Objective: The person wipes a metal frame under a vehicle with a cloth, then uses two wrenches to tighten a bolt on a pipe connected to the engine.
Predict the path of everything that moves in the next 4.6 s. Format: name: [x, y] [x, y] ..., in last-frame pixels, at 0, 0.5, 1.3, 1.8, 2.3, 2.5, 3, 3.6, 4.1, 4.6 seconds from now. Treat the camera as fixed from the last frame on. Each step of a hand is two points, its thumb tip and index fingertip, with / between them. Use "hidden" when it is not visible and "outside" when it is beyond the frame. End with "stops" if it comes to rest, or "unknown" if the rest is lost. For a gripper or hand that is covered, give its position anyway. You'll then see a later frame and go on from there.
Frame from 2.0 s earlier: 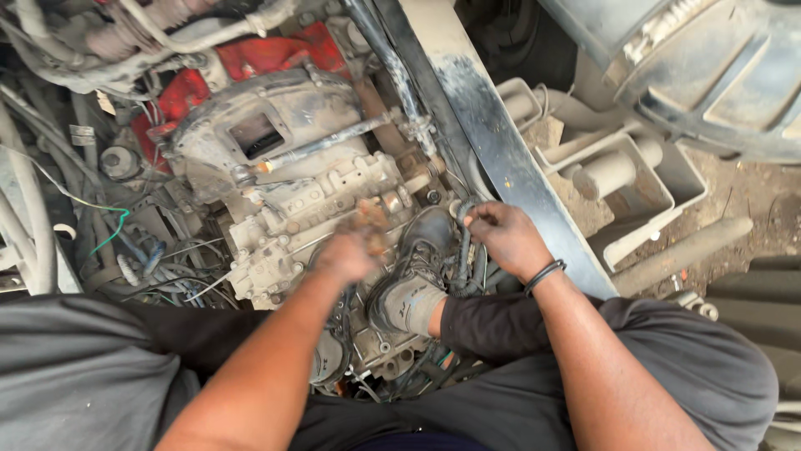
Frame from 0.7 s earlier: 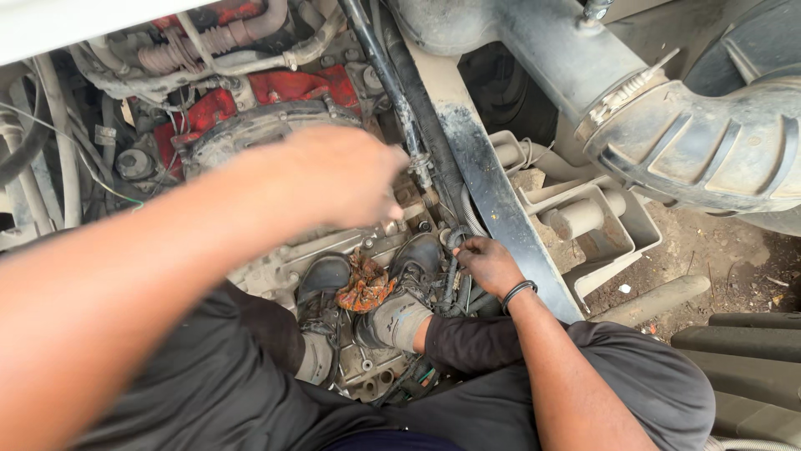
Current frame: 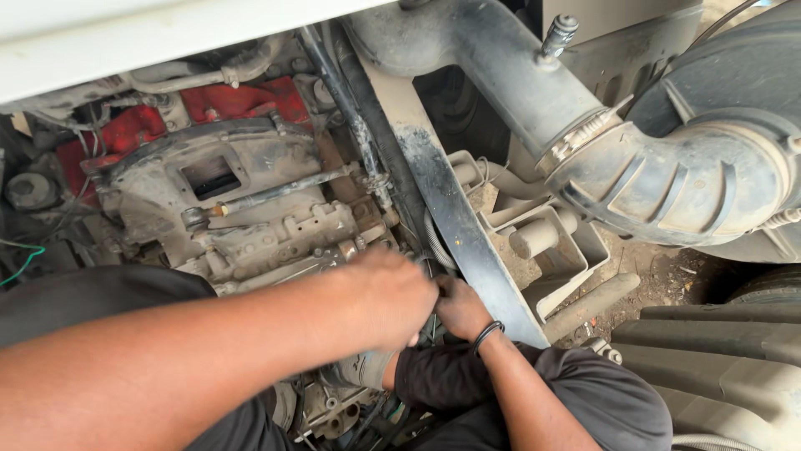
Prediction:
left hand: [407, 346]/[397, 312] [395, 353]/[389, 313] [372, 334]/[378, 320] [374, 342]/[377, 323] [367, 336]/[375, 319] [389, 343]/[392, 320] [589, 404]/[597, 364] outside outside [483, 437]/[507, 361]
right hand: [426, 295]/[429, 286] [425, 295]/[426, 290] [426, 297]/[426, 291] [424, 293]/[425, 293] [422, 291]/[427, 293] [433, 295]/[441, 289] [521, 381]/[526, 372] outside outside/[551, 446] [490, 383]/[495, 364]

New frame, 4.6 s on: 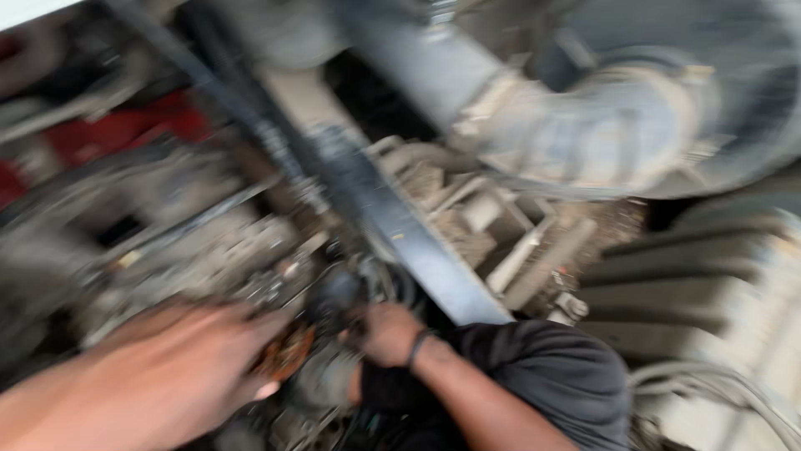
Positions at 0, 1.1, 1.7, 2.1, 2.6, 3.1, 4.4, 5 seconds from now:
left hand: [263, 395]/[277, 321] [165, 401]/[169, 367] [154, 395]/[163, 370] [154, 397]/[160, 367] [181, 354]/[181, 314] [176, 370]/[165, 338] [167, 443]/[154, 427] outside
right hand: [344, 339]/[352, 320] [262, 341]/[274, 324] [279, 305]/[287, 277] [286, 300]/[299, 258] [264, 325]/[266, 303] [272, 324]/[271, 302] [265, 331]/[265, 311] [346, 309]/[342, 302]

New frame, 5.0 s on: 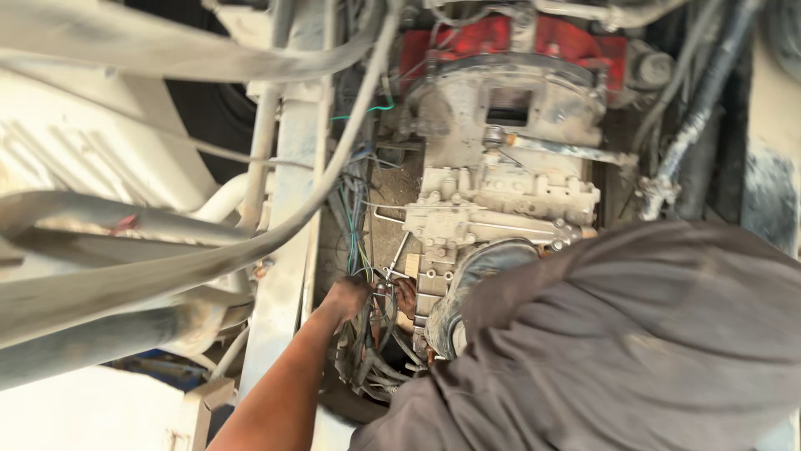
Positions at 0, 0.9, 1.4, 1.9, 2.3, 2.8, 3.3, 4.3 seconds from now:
short open-ended wrench: hidden hidden [367, 181] outside outside [608, 197] [612, 151] [631, 170]
long ring wrench: hidden hidden [379, 173] outside outside [641, 247] [623, 244] [613, 246]
left hand: [369, 290]/[367, 290] [360, 268]/[359, 255] [340, 209]/[330, 196] outside outside [587, 204]/[598, 198] [591, 157]/[594, 146] [622, 180]/[620, 176]
right hand: [607, 332]/[604, 320] [593, 337]/[594, 331] [618, 309]/[614, 303] outside/[800, 297] outside [638, 252]/[630, 245] [614, 251]/[606, 247] [603, 250]/[590, 250]

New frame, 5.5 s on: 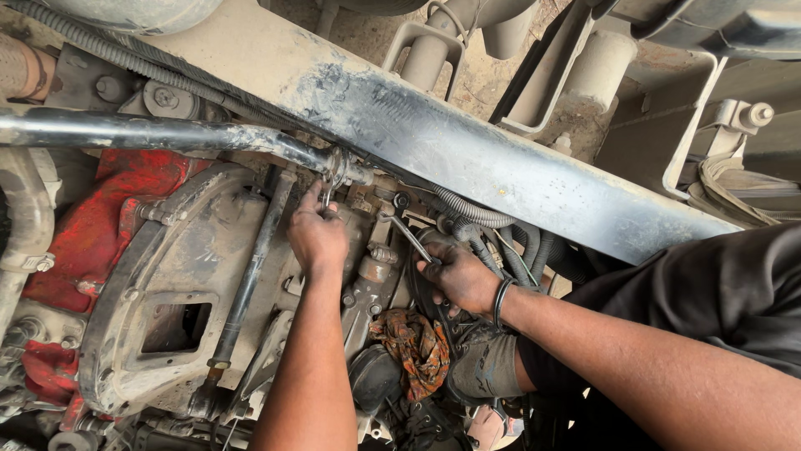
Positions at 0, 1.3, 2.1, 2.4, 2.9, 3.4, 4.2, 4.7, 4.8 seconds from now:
short open-ended wrench: [328, 194] [344, 224] [357, 232] [364, 229] [362, 224] [357, 225] [326, 189] [331, 187] [336, 181]
left hand: [327, 220]/[315, 186] [335, 217]/[338, 206] [356, 221]/[366, 204] [360, 227]/[377, 198] [360, 223]/[374, 196] [346, 211]/[360, 200] [336, 218]/[315, 186] [345, 220]/[320, 187] [350, 219]/[325, 185]

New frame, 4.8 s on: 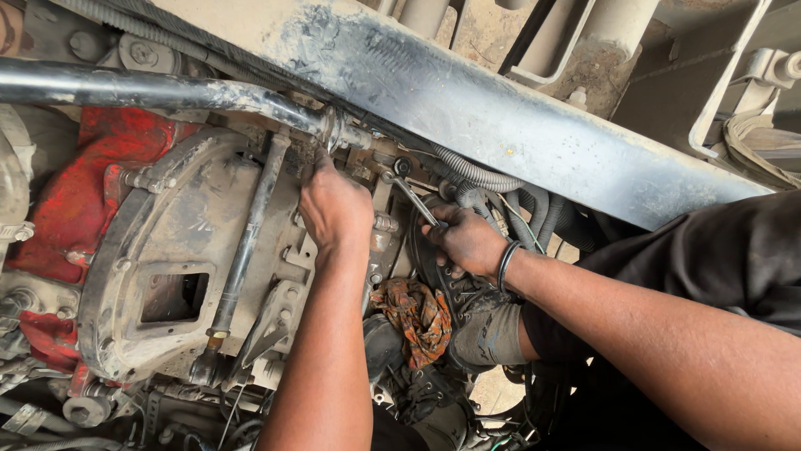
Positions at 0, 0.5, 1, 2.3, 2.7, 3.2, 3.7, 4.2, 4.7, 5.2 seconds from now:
long ring wrench: [428, 215] [430, 215] [372, 207] [397, 237] [374, 193] [364, 209] [390, 179] [360, 226] [354, 222] [376, 205]
left hand: [346, 189]/[317, 153] [337, 179]/[316, 131] [333, 161]/[329, 141] [324, 161]/[323, 140] [330, 160]/[319, 136] [327, 162]/[324, 141] [327, 159]/[324, 142] [330, 164]/[327, 149] [321, 163]/[321, 145] [320, 162]/[317, 142]
right hand: [426, 233]/[421, 229] [428, 231]/[425, 220] [366, 216]/[364, 215] [388, 219]/[374, 234] [375, 209]/[374, 178] [358, 223]/[371, 191] [376, 186]/[379, 188] [360, 217]/[377, 201] [355, 204]/[370, 190] [363, 185]/[368, 191]

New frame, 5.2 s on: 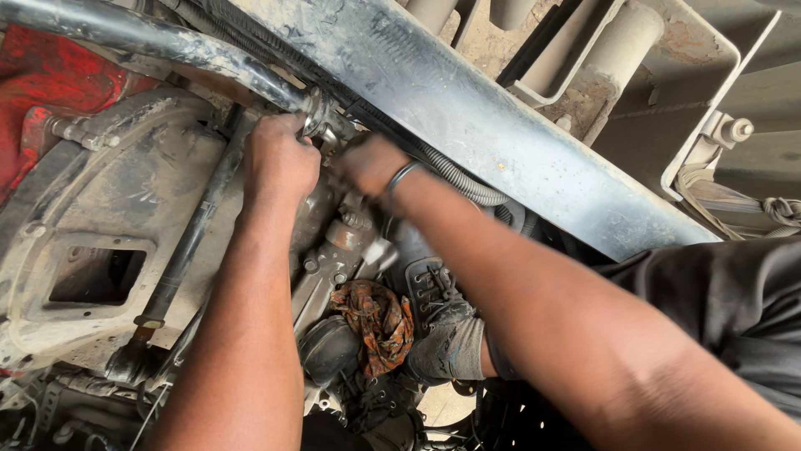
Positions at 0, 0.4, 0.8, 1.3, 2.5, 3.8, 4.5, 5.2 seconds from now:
long ring wrench: [354, 194] [326, 209] [336, 207] [375, 191] [369, 182] [331, 206] [363, 203] [371, 199]
right hand: [343, 171]/[347, 179] [327, 186]/[346, 177] [327, 170]/[325, 176] [351, 171]/[351, 169] [341, 158]/[338, 166] [325, 177]/[322, 172] [347, 168]/[344, 174] [344, 164]/[340, 173]

